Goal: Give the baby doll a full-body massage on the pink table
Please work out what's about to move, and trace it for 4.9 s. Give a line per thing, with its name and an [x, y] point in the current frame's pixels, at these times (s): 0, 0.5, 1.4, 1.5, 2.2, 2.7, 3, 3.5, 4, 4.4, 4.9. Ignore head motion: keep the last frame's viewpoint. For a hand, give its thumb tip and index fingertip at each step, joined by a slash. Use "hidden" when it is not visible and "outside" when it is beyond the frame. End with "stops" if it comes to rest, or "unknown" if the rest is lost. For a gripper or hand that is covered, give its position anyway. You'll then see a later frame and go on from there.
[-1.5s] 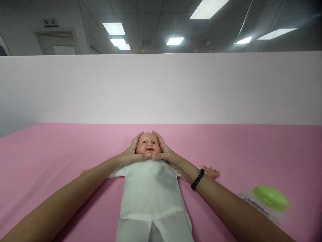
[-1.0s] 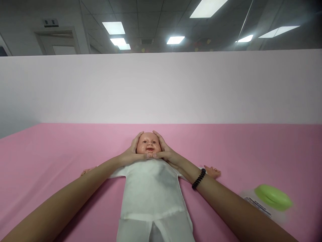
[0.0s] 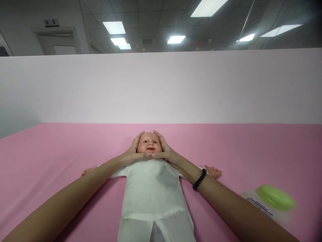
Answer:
baby doll in white bodysuit: [153, 192] [153, 192] [154, 205] [154, 205] [154, 205] [154, 205] [154, 205] [152, 194] [153, 196] [153, 192] [152, 192]
left hand: [150, 154]/[143, 131] [150, 154]/[142, 131] [193, 160]/[201, 163] [205, 167]/[214, 174] unknown
right hand: [153, 155]/[155, 131] [153, 155]/[155, 131] [250, 191]/[239, 182] [243, 192]/[234, 184] outside/[206, 163] [138, 188]/[152, 139] [149, 195]/[143, 160] [158, 208]/[149, 177] unknown

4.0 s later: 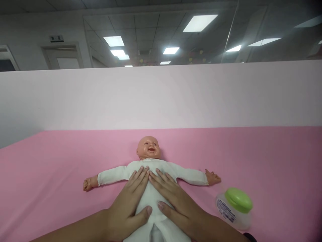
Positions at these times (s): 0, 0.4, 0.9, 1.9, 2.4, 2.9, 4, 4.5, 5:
left hand: [149, 208]/[149, 173] [143, 191]/[140, 167] [146, 198]/[139, 167] [147, 197]/[155, 181] [145, 201]/[155, 184] [145, 202]/[152, 178] [140, 191]/[143, 166] [105, 171]/[112, 163] [119, 164]/[119, 159]

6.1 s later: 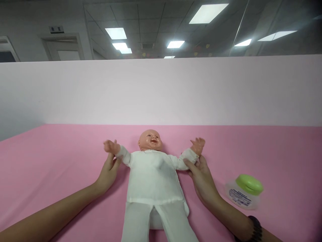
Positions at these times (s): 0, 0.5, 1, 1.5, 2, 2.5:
left hand: [122, 156]/[124, 147] [119, 151]/[122, 149] [131, 166]/[135, 155] [130, 165]/[134, 156] [112, 153]/[110, 154] [109, 151]/[110, 151]
right hand: [185, 157]/[188, 149] [185, 157]/[187, 153] [177, 171]/[174, 159] [179, 167]/[177, 159] [195, 154]/[196, 153] [198, 156]/[202, 155]

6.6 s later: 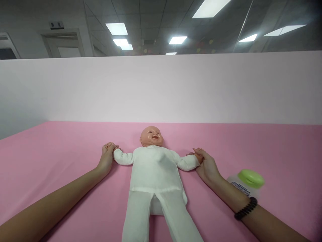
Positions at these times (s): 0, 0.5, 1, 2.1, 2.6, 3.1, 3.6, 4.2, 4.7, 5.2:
baby doll in white bodysuit: [155, 171] [154, 170] [156, 164] [160, 235] [155, 186] [158, 192] [155, 193] [156, 192] [157, 191] [157, 194]
left hand: [116, 145]/[113, 144] [123, 152]/[116, 143] outside outside outside [146, 198]/[141, 182] outside outside [137, 203]/[127, 192] outside/[81, 237]
right hand: [195, 150]/[197, 150] [190, 151]/[196, 144] [189, 159]/[198, 147] unknown

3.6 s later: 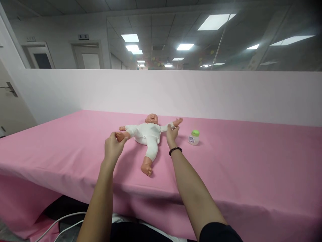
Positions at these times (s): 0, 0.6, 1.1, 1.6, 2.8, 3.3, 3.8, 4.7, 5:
left hand: [128, 137]/[123, 135] [127, 144]/[121, 144] [142, 130]/[139, 128] [133, 133]/[127, 132] [129, 139]/[122, 139] [124, 165]/[125, 157] [127, 126]/[124, 126] [135, 121]/[133, 118] [145, 128]/[146, 124]
right hand: [169, 125]/[173, 125] [173, 127]/[176, 128] [158, 129]/[157, 123] [165, 125]/[169, 123] [172, 127]/[175, 127] [159, 134]/[164, 132] [147, 167]/[151, 167] [169, 158]/[164, 149] [159, 134]/[154, 129]

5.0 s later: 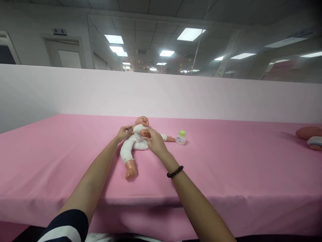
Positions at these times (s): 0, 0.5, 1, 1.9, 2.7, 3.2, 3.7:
left hand: [134, 133]/[135, 128] [125, 126]/[123, 124] [122, 126]/[120, 128] [120, 125]/[119, 127] [125, 129]/[123, 127] [126, 127]/[124, 126] [134, 134]/[133, 130]
right hand: [149, 139]/[144, 134] [157, 158]/[152, 153] [155, 159]/[154, 154] [167, 172]/[160, 166] [164, 165]/[158, 159] [157, 160]/[153, 153] [147, 145]/[142, 142]

